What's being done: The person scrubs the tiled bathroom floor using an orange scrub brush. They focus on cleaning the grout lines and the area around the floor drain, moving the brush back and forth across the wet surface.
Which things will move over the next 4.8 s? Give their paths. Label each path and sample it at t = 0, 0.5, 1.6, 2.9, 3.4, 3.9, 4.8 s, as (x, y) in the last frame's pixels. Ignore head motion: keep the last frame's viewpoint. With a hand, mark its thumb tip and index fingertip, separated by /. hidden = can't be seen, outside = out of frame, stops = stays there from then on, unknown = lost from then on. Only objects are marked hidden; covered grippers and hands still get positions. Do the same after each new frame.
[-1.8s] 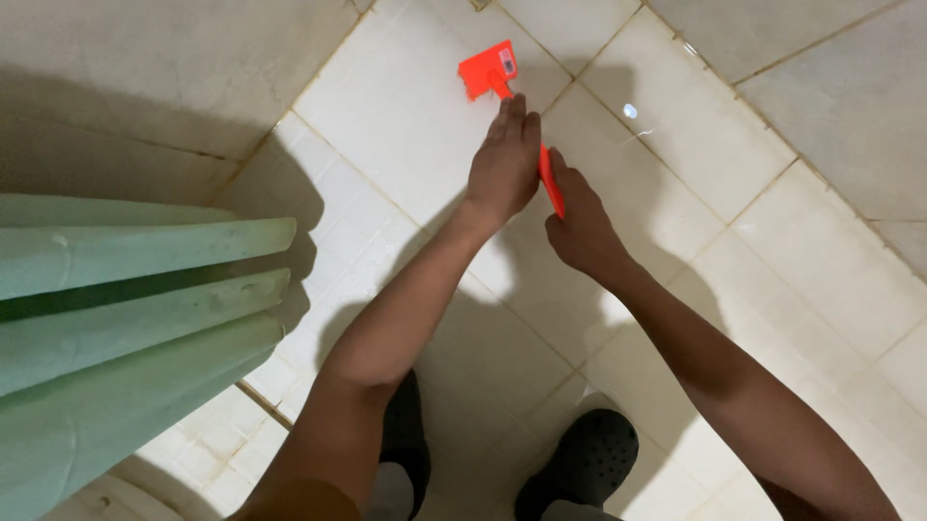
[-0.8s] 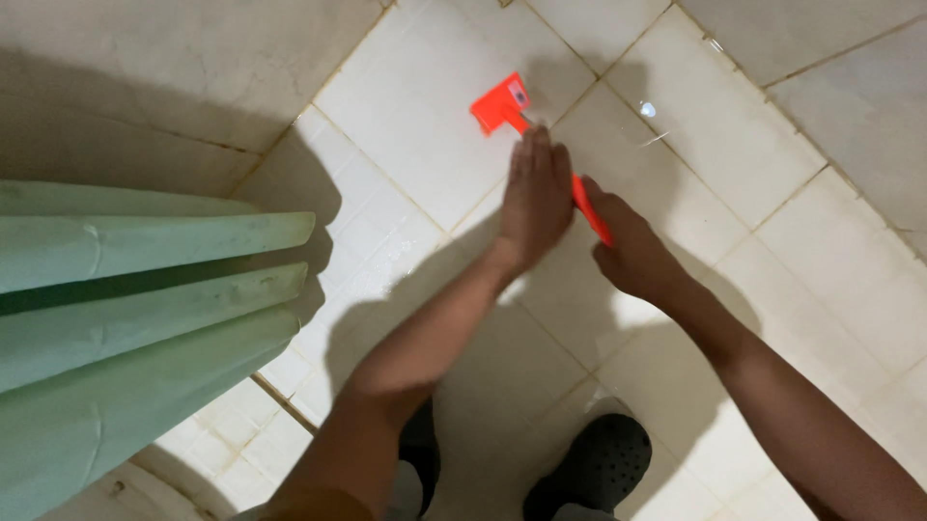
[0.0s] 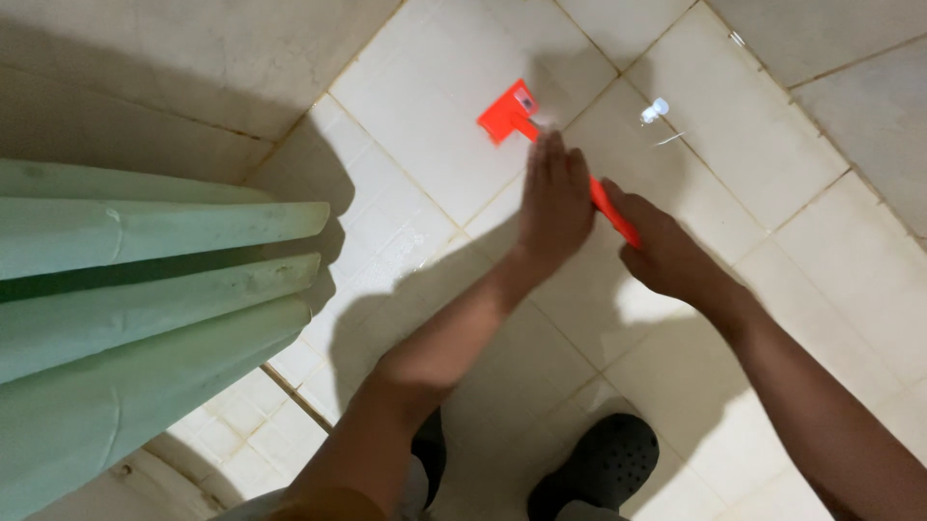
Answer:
orange long-handled scrub brush: (513, 117) (472, 91) (551, 116) (586, 84) (603, 97) (620, 132) (644, 143)
left hand: (582, 191)/(567, 150) (535, 162)/(526, 115) (593, 209)/(595, 167) (604, 174)/(610, 140) (616, 192)/(626, 155) (614, 230)/(628, 198) (620, 240)/(641, 209)
right hand: (634, 246)/(609, 181) (589, 214)/(561, 157) (628, 274)/(615, 203) (615, 250)/(627, 179) (619, 265)/(632, 195) (610, 302)/(630, 238) (603, 303)/(633, 235)

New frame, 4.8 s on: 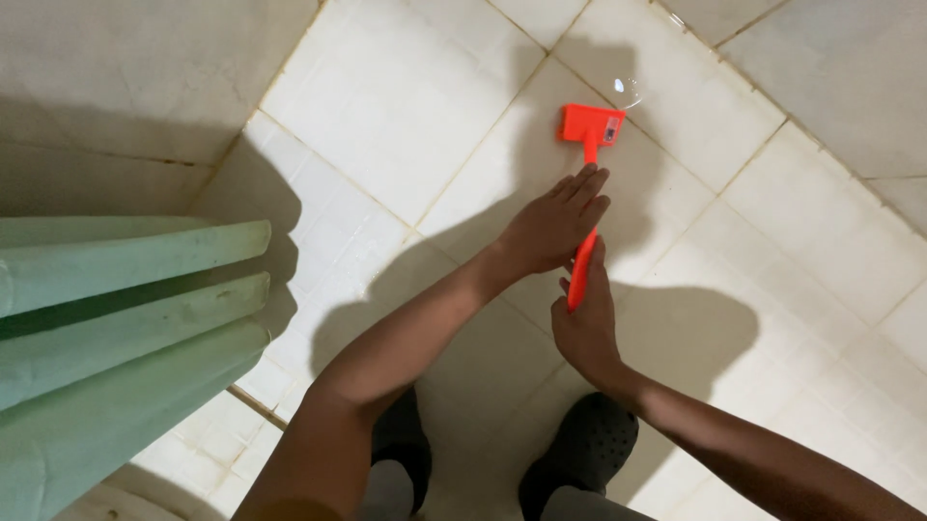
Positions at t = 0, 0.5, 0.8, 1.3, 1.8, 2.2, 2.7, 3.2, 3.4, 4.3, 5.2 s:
orange long-handled scrub brush: (592, 130) (606, 101) (596, 149) (614, 117) (606, 102) (568, 133) (556, 101) (540, 115) (530, 97) (502, 129) (478, 140)
left hand: (582, 230)/(599, 197) (594, 196)/(612, 165) (582, 246)/(597, 220) (591, 217)/(610, 187) (590, 206)/(604, 178) (566, 236)/(577, 206) (566, 204)/(573, 170) (558, 211)/(566, 173) (555, 188)/(556, 152) (555, 208)/(546, 171) (552, 209)/(539, 173)
right hand: (569, 297)/(591, 226) (583, 264)/(605, 195) (562, 310)/(594, 254) (572, 279)/(601, 215) (570, 268)/(600, 208) (562, 305)/(583, 240) (567, 277)/(582, 208) (568, 289)/(576, 218) (569, 270)/(571, 196) (593, 284)/(575, 213) (607, 270)/(573, 204)

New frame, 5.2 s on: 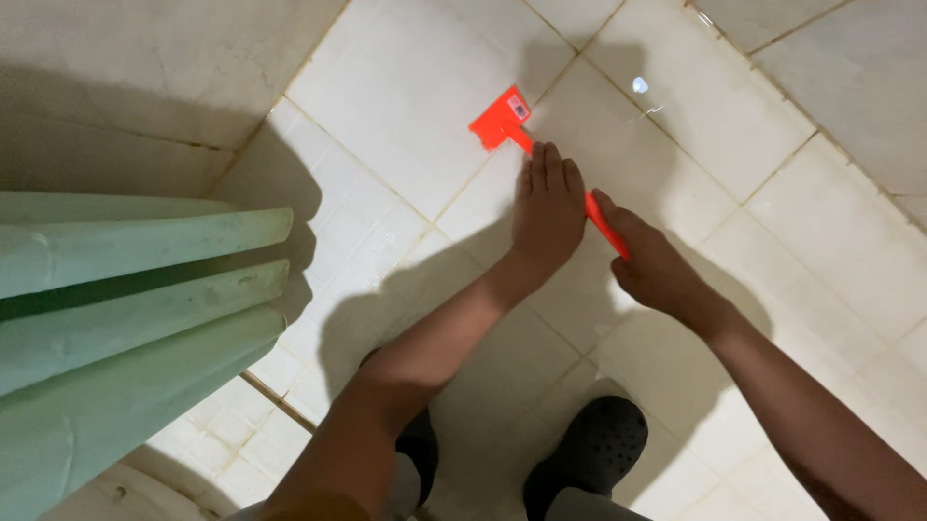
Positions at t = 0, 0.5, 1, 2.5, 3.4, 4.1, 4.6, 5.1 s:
orange long-handled scrub brush: (504, 123) (461, 97) (492, 103) (471, 109) (453, 175) (466, 188) (487, 198) (503, 142)
left hand: (574, 196)/(564, 159) (523, 169)/(514, 128) (534, 174)/(530, 140) (525, 241)/(524, 189) (487, 229)/(486, 197) (494, 242)/(494, 213) (507, 263)/(515, 221) (511, 206)/(519, 170)
right hand: (629, 258)/(598, 191) (586, 231)/(549, 162) (579, 252)/(554, 176) (536, 368)/(530, 247) (526, 296)/(507, 240) (527, 306)/(509, 252) (535, 326)/(521, 264) (528, 268)/(530, 212)

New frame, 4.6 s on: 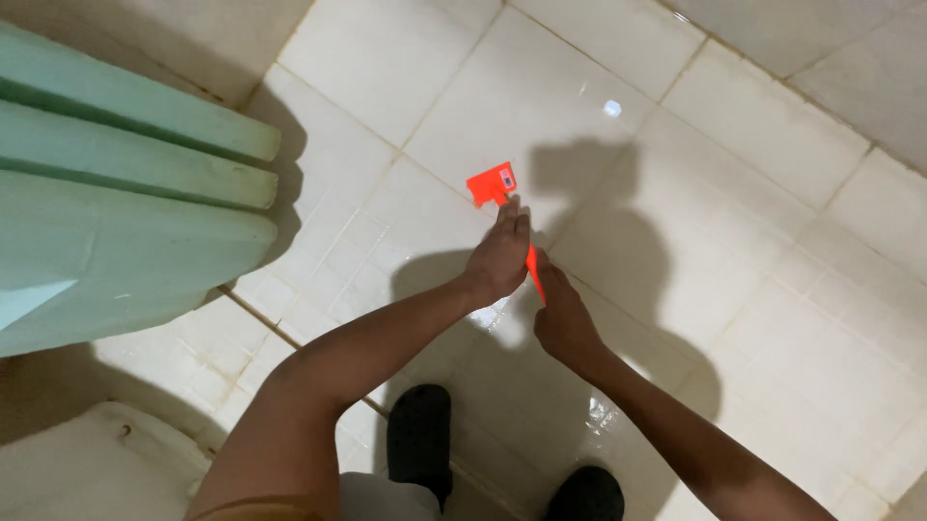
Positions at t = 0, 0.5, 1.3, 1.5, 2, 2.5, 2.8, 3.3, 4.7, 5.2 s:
orange long-handled scrub brush: (494, 187) (506, 134) (560, 138) (562, 172) (571, 128) (584, 147) (585, 126) (563, 143) (541, 174) (542, 167)
left hand: (518, 254)/(523, 211) (518, 199)/(525, 164) (566, 205)/(578, 169) (567, 244)/(575, 209) (575, 200)/(586, 163) (585, 220)/(596, 186) (590, 198)/(598, 164) (572, 215)/(575, 183) (546, 250)/(556, 209) (540, 243)/(555, 203)
right hand: (551, 312)/(532, 248) (539, 256)/(538, 197) (573, 271)/(580, 212) (575, 311)/(585, 249) (577, 265)/(589, 204) (586, 285)/(602, 224) (587, 262)/(604, 204) (571, 281)/(586, 222) (554, 315)/(559, 253) (554, 307)/(558, 245)

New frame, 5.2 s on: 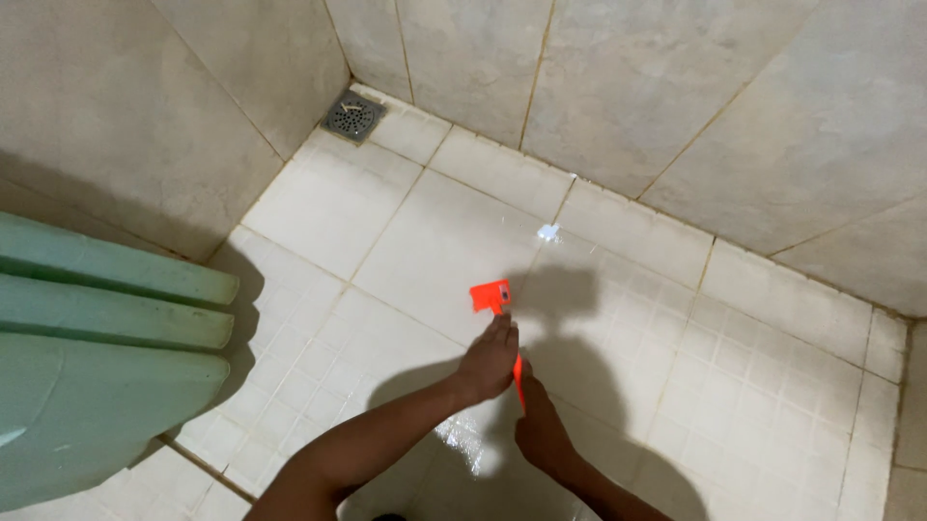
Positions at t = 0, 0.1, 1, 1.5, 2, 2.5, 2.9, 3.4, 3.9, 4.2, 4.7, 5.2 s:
orange long-handled scrub brush: (492, 298) (491, 308) (513, 294) (516, 287) (517, 266) (517, 297) (505, 268) (509, 271) (506, 298) (513, 263) (509, 289) (513, 236)
left hand: (507, 364)/(511, 326) (509, 377)/(511, 335) (535, 357)/(532, 329) (528, 350)/(531, 319) (527, 327)/(532, 297) (534, 361)/(533, 334) (519, 325)/(520, 301) (522, 335)/(526, 304) (523, 363)/(524, 336) (524, 323)/(526, 294) (524, 354)/(524, 326) (521, 295)/(525, 270)
right hand: (533, 422)/(522, 361) (536, 437)/(522, 374) (548, 426)/(544, 363) (545, 414)/(541, 354) (542, 386)/(541, 329) (548, 430)/(545, 368) (534, 388)/(532, 325) (536, 391)/(533, 335) (538, 431)/(534, 367) (533, 383)/(535, 326) (531, 422)/(534, 360) (527, 353)/(530, 295)

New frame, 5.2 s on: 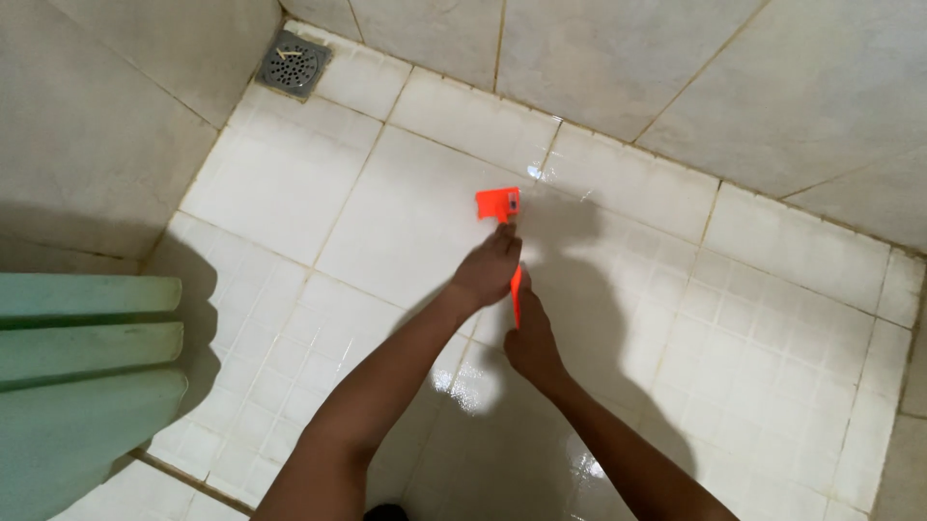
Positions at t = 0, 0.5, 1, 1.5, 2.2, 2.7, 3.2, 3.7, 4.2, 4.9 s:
orange long-handled scrub brush: (498, 205) (502, 203) (505, 216) (498, 201) (479, 216) (481, 266) (473, 242) (458, 256) (486, 303) (463, 263)
left hand: (511, 269)/(514, 241) (514, 266)/(516, 236) (518, 284)/(520, 253) (518, 258)/(515, 233) (504, 268)/(499, 244) (505, 325)/(505, 294) (499, 295)/(497, 269) (487, 307)/(486, 280) (518, 379)/(516, 338) (491, 319)/(490, 288)
right hand: (520, 335)/(521, 272) (521, 329)/(523, 270) (529, 352)/(536, 291) (528, 322)/(528, 256) (519, 330)/(513, 273) (538, 397)/(522, 333) (525, 359)/(512, 296) (523, 372)/(500, 310) (562, 437)/(537, 376) (522, 382)/(507, 323)

